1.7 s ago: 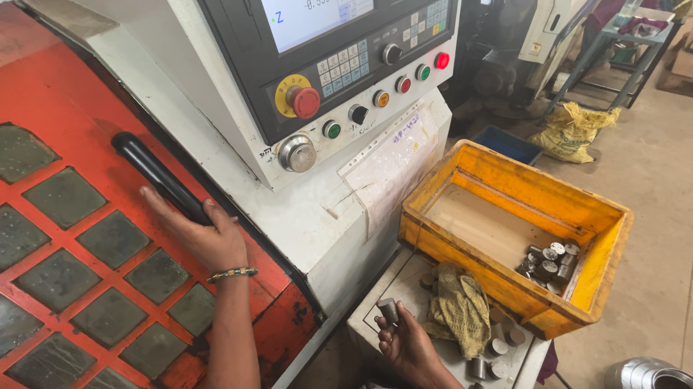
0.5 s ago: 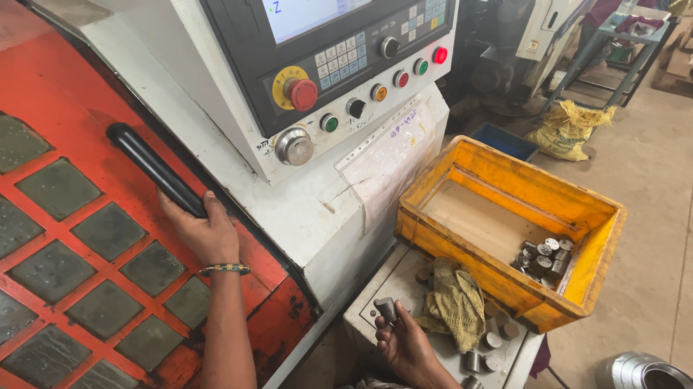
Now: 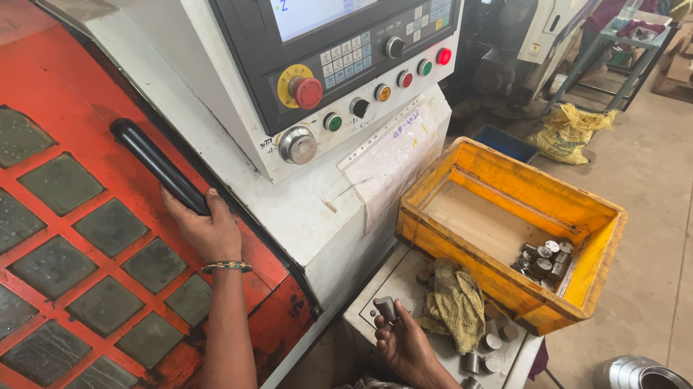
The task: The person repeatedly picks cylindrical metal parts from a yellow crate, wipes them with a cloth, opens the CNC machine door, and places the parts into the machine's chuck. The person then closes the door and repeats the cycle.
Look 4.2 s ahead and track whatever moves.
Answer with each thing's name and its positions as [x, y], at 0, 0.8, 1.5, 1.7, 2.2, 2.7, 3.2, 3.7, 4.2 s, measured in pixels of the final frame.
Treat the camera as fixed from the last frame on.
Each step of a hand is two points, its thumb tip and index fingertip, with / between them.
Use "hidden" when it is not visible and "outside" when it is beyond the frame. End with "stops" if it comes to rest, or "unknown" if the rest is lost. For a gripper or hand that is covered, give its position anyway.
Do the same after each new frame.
orange sliding machine door: [89, 240] [89, 240] [89, 240] [89, 240] outside outside outside outside outside
dull metal cylinder blank: [386, 309] [386, 310] [381, 310] [374, 316] [329, 342] [318, 385] outside outside outside
left hand: [210, 194]/[162, 178] [212, 194]/[162, 178] [212, 197]/[165, 183] [214, 200]/[180, 185] [222, 206]/[214, 200] [225, 201]/[219, 195] [179, 245]/[174, 241] outside outside
right hand: [398, 302]/[376, 303] [399, 303]/[377, 305] [394, 303]/[375, 306] [385, 307]/[367, 311] [340, 333]/[324, 340] [330, 375]/[313, 377] [310, 386]/outside outside outside

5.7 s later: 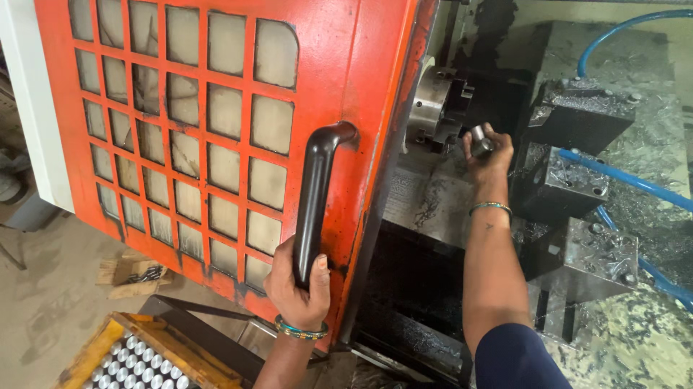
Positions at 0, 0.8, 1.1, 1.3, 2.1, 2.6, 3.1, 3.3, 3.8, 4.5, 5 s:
orange sliding machine door: [206, 130] [204, 137] [207, 133] [207, 131] [205, 136] [204, 130] [203, 129] [204, 130] [205, 124] [199, 120] [243, 86]
dull metal cylinder blank: [484, 146] [463, 117] [465, 118] [468, 115] [466, 113] [466, 110] [467, 108] [467, 110] [469, 112] [461, 113] [545, 142]
shiny machined metal part: [476, 133] [465, 137] hidden hidden hidden hidden hidden hidden hidden hidden [479, 243]
left hand: [321, 252]/[304, 236] [325, 253]/[305, 235] [323, 251]/[304, 234] [319, 252]/[301, 234] [309, 261]/[304, 235] [310, 259]/[305, 234] [306, 256]/[302, 234] [305, 256]/[303, 233] [303, 258]/[302, 233] [307, 261]/[306, 236] [355, 218]/[374, 214]
right hand: [493, 130]/[486, 125] [476, 116]/[472, 120] [476, 114]/[472, 128] [479, 111]/[475, 132] [474, 108]/[469, 128] [474, 107]/[469, 126] [474, 107]/[470, 128] [475, 108]/[470, 128] [477, 109]/[470, 129] [465, 113]/[466, 120] [461, 203]/[451, 201]

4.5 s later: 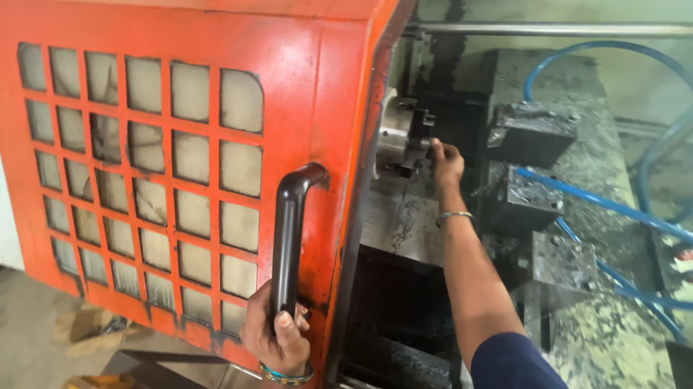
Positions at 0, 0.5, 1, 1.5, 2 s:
orange sliding machine door: [168, 173] [212, 144] [319, 153] [466, 186] [651, 265]
dull metal cylinder blank: [427, 144] [490, 179] [490, 179] hidden hidden
left hand: [280, 308]/[281, 280] [326, 259]/[345, 252] [357, 241]/[367, 244] [494, 304]/[500, 301] outside
right hand: [433, 140]/[435, 146] [434, 231]/[425, 228] outside outside outside

